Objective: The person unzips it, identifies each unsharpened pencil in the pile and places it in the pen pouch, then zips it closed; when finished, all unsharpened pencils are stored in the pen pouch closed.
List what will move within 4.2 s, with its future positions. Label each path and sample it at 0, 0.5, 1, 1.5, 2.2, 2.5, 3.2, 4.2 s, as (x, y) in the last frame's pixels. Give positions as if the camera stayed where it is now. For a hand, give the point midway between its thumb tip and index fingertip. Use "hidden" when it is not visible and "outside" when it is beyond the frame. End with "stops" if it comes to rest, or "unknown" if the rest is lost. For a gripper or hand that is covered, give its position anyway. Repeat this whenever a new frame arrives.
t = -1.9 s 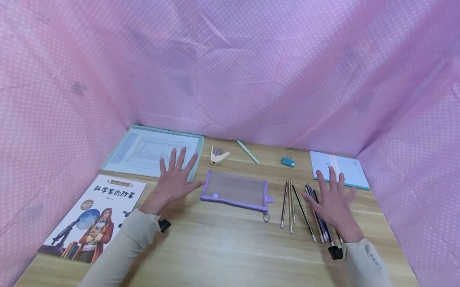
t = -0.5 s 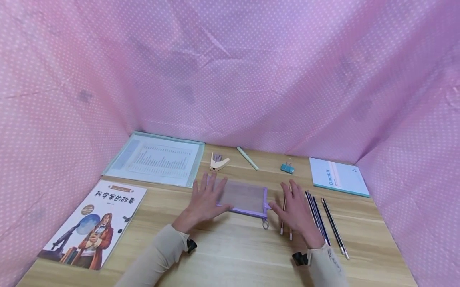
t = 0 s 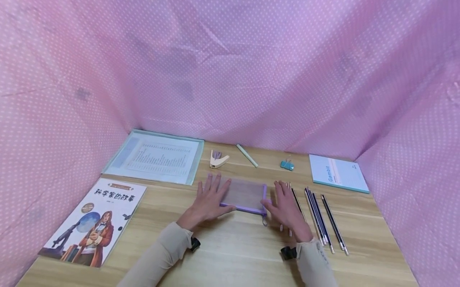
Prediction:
right hand: (268, 193) (264, 197) (262, 199) (261, 199) (262, 197) stops

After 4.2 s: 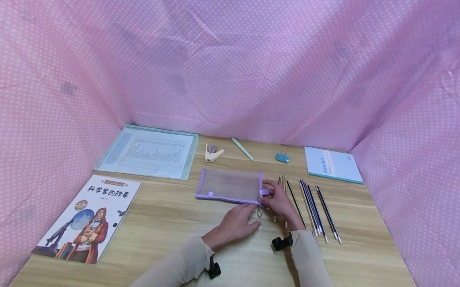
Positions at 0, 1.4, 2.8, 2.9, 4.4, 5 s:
left hand: (258, 218) (253, 211) (238, 208) (235, 207) (217, 202) (207, 200)

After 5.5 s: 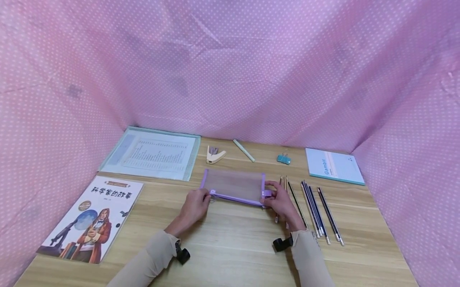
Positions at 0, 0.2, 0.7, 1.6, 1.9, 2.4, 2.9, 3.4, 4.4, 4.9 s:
left hand: (208, 200) (204, 199) (198, 199) (192, 197) (191, 198) (188, 198) (187, 198) (188, 198) (200, 192) (208, 197)

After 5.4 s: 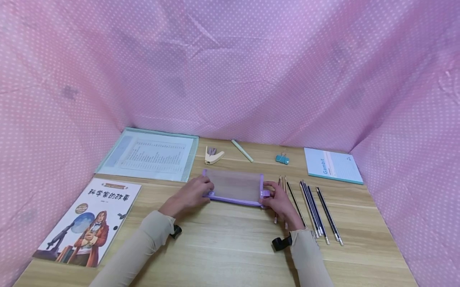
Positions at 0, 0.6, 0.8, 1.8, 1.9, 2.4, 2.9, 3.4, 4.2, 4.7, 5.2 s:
purple mesh zipper pen pouch: (231, 187) (231, 188) (230, 188) (226, 194) (225, 194) (219, 191) (219, 192) (216, 192) stops
left hand: (208, 198) (208, 196) (207, 198) (206, 208) (206, 209) (208, 210) stops
right hand: (261, 194) (260, 194) (260, 194) (260, 193) (260, 193) (277, 188) (311, 195) (334, 204) (332, 213) (337, 213) (336, 212)

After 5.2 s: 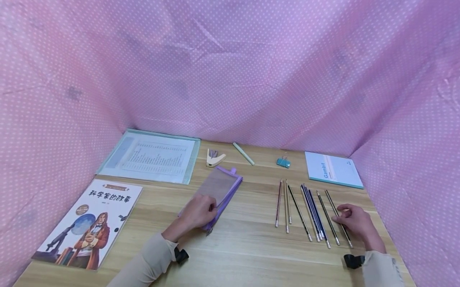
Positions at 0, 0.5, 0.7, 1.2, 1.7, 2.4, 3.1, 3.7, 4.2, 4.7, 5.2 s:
dark striped pencil with eraser: (339, 218) (341, 218) (342, 219) (341, 215) (338, 212) (329, 210) (309, 208) (288, 207) (267, 207) (251, 206) (240, 206)
right hand: (337, 215) (340, 217) (342, 218) (338, 215) (341, 210) (331, 208) (311, 206) (289, 205) (266, 204) (251, 203) (239, 202)

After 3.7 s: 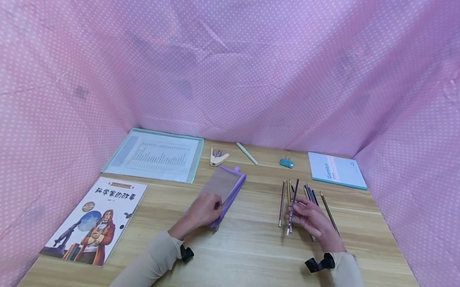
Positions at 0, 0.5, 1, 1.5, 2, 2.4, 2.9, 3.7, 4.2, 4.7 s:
dark striped pencil with eraser: (293, 206) (271, 206) (255, 205) (244, 205) (238, 203) (236, 202) (234, 201) hidden hidden hidden
right hand: (293, 204) (269, 204) (254, 202) (243, 201) (237, 200) (238, 197) (239, 196) (256, 192) (288, 192) (314, 198)

